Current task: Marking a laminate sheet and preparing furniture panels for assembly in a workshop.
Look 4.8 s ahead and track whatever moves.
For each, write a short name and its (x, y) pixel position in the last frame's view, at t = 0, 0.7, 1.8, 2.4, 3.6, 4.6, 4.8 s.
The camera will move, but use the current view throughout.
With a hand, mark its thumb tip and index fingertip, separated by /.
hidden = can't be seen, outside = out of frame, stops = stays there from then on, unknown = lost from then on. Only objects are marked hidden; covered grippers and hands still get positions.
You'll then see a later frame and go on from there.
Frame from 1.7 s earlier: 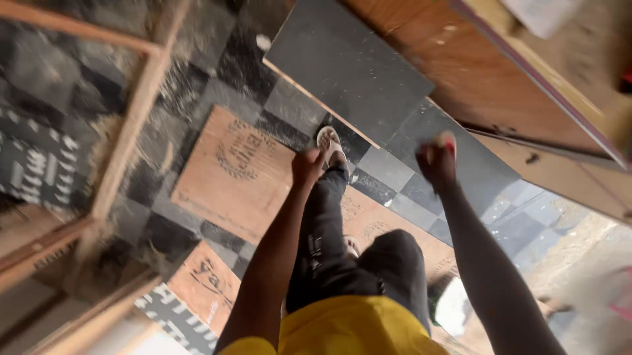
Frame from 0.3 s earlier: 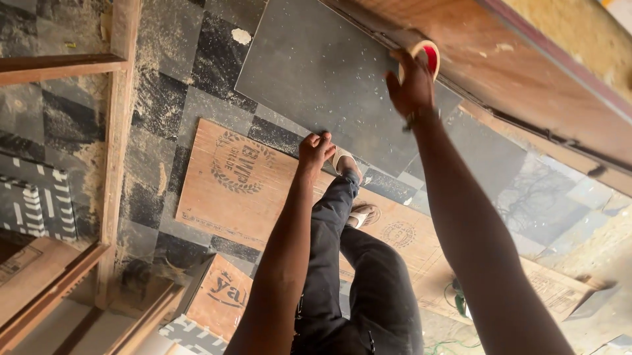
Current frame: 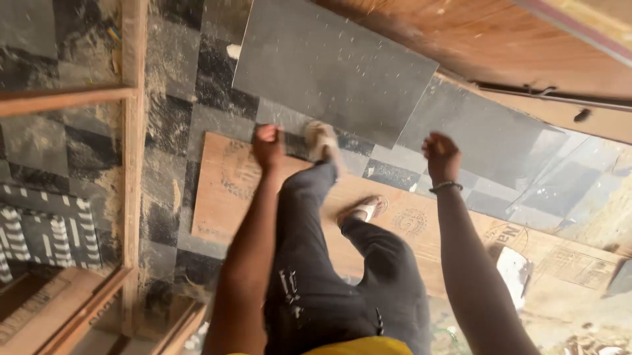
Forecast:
gray laminate sheet: (331, 71) (383, 159) (413, 238) (414, 308) (515, 245) outside outside
masking tape roll: (406, 100) (499, 229) outside outside outside outside outside
left hand: (280, 127)/(272, 126) (348, 142)/(337, 140) (484, 246)/(471, 233) (479, 320)/(472, 295) (604, 286)/(585, 265) outside outside
right hand: (429, 141)/(430, 133) (480, 211)/(475, 215) outside/(462, 346) outside outside/(599, 348) outside outside

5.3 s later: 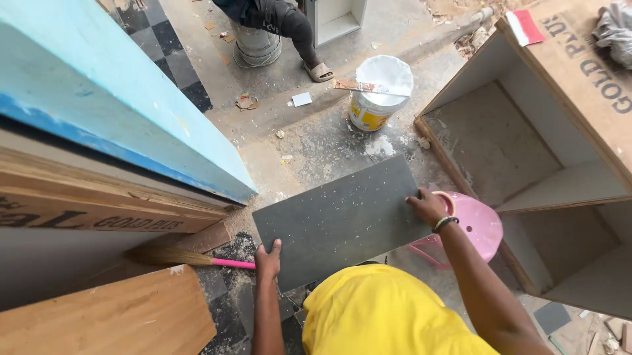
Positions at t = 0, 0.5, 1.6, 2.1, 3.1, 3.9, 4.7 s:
gray laminate sheet: (341, 221) (340, 205) (341, 163) (340, 166) (373, 180) (359, 181) (350, 182)
wooden drawer box: hidden (366, 243) (299, 165) (366, 177) (316, 159) stops
masking tape roll: (441, 205) (424, 168) (374, 113) (381, 111) hidden hidden (386, 112)
left hand: (278, 241)/(274, 243) (288, 242)/(288, 247) (324, 213)/(321, 217) (323, 211)/(319, 218) (336, 230)/(332, 232) (332, 232)/(330, 235) (322, 233)/(321, 236)
right hand: (408, 201)/(414, 199) (398, 165)/(399, 168) (364, 121)/(367, 117) (371, 117)/(371, 113) (381, 120)/(380, 119) (378, 124)/(381, 122) (377, 126)/(373, 119)

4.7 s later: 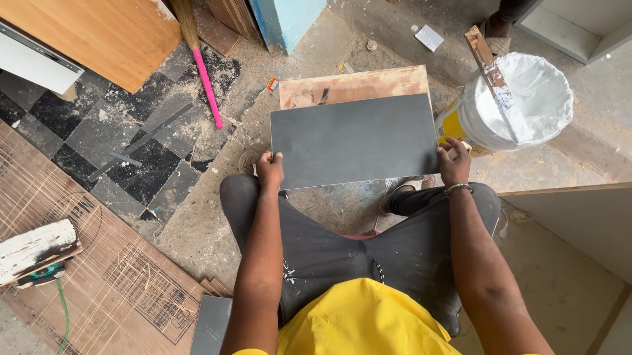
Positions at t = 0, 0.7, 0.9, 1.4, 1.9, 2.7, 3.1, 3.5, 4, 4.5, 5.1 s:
gray laminate sheet: (354, 141) (340, 117) (356, 123) (376, 124) stops
masking tape roll: (462, 149) outside outside (550, 172) (380, 173) (385, 198) (383, 205) (391, 196) (386, 191) (401, 191) (419, 144)
strip of masking tape: hidden hidden hidden hidden hidden hidden hidden hidden hidden (378, 175) (378, 112)
left hand: (281, 153)/(277, 154) (286, 135)/(270, 139) (305, 137)/(285, 142) (366, 144)/(335, 120) (378, 184)/(373, 164) (381, 195)/(377, 192) (388, 205)/(378, 197) (391, 208)/(386, 193) (377, 174)/(376, 176) (375, 161)/(367, 161) (360, 104)/(354, 110)
right hand: (438, 149)/(444, 141) outside outside (531, 201)/(585, 148) (379, 193)/(381, 157) (379, 211)/(378, 179) (379, 214)/(376, 188) (386, 210)/(391, 184) (390, 203)/(386, 175) (394, 184)/(390, 172) (402, 109)/(408, 119)

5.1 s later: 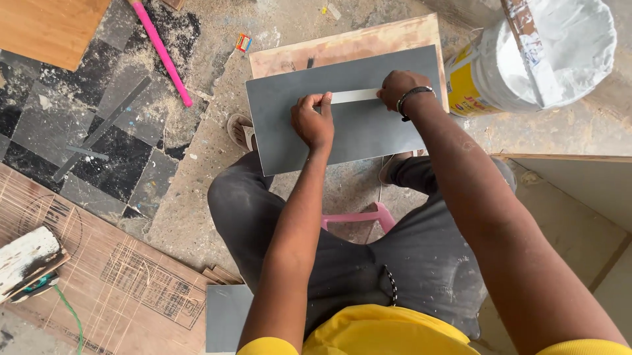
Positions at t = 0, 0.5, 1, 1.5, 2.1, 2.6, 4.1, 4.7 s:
gray laminate sheet: (346, 110) (346, 110) (346, 110) (346, 110) (346, 110) (344, 113) (386, 136) (387, 129)
masking tape roll: (402, 133) (416, 88) (415, 88) (397, 87) (511, 194) outside hidden hidden
strip of masking tape: (354, 96) (343, 84) (341, 87) (339, 96) (374, 106) stops
left hand: (329, 94)/(323, 101) (327, 92)/(320, 98) (375, 119)/(354, 88) (382, 133)/(356, 93) (368, 120)/(348, 78) (280, 133)/(250, 124) (321, 147)/(299, 145) (369, 146)/(366, 136)
right hand: (379, 93)/(387, 102) (384, 93)/(386, 94) (380, 90)/(382, 96) (363, 102)/(368, 100) (534, 189)/(545, 167) outside (530, 117)/(522, 106) (395, 143)/(399, 127)

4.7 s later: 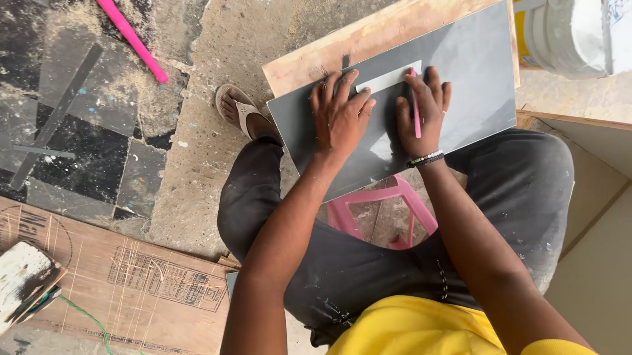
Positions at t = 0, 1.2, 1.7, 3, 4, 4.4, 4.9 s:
pink pen: (416, 104) (404, 123) (402, 124) (402, 128) (410, 123) (412, 126) (415, 125)
left hand: (371, 103)/(366, 90) (365, 97)/(356, 77) (366, 99)/(356, 79) (366, 101)/(357, 82) stops
right hand: (404, 98)/(410, 77) (388, 108)/(394, 112) (387, 108)/(393, 112) (387, 113)/(394, 117) (395, 107)/(403, 114) (398, 110)/(406, 114) (401, 110)/(407, 114)

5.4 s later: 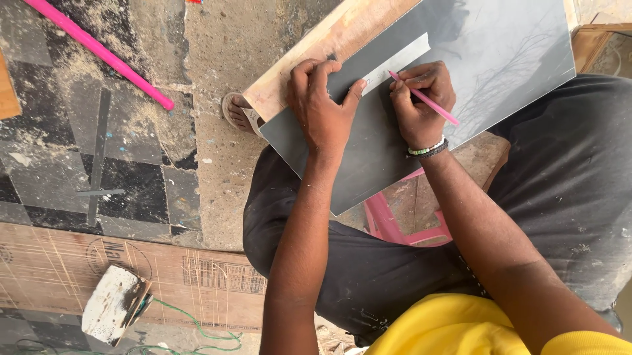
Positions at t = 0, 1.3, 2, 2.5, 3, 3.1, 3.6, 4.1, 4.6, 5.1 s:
gray laminate sheet: (423, 89) (423, 89) (423, 89) (341, 47) outside outside outside outside outside hidden
strip of masking tape: (396, 62) (396, 62) (396, 62) (396, 62) (396, 62) (396, 62) outside outside outside hidden
pink pen: (424, 98) (413, 100) (437, 92) hidden hidden hidden hidden hidden hidden hidden
left hand: (363, 83)/(337, 66) (363, 82)/(336, 67) (366, 83)/(340, 67) (220, 106)/(190, 109) (226, 115)/(215, 119) (221, 114)/(209, 112) (215, 139)/(197, 138) (220, 130)/(211, 133) (231, 141)/(232, 143) (285, 108)/(279, 99)
right hand: (400, 79)/(409, 87) (392, 82)/(404, 89) (418, 74)/(429, 76) unknown

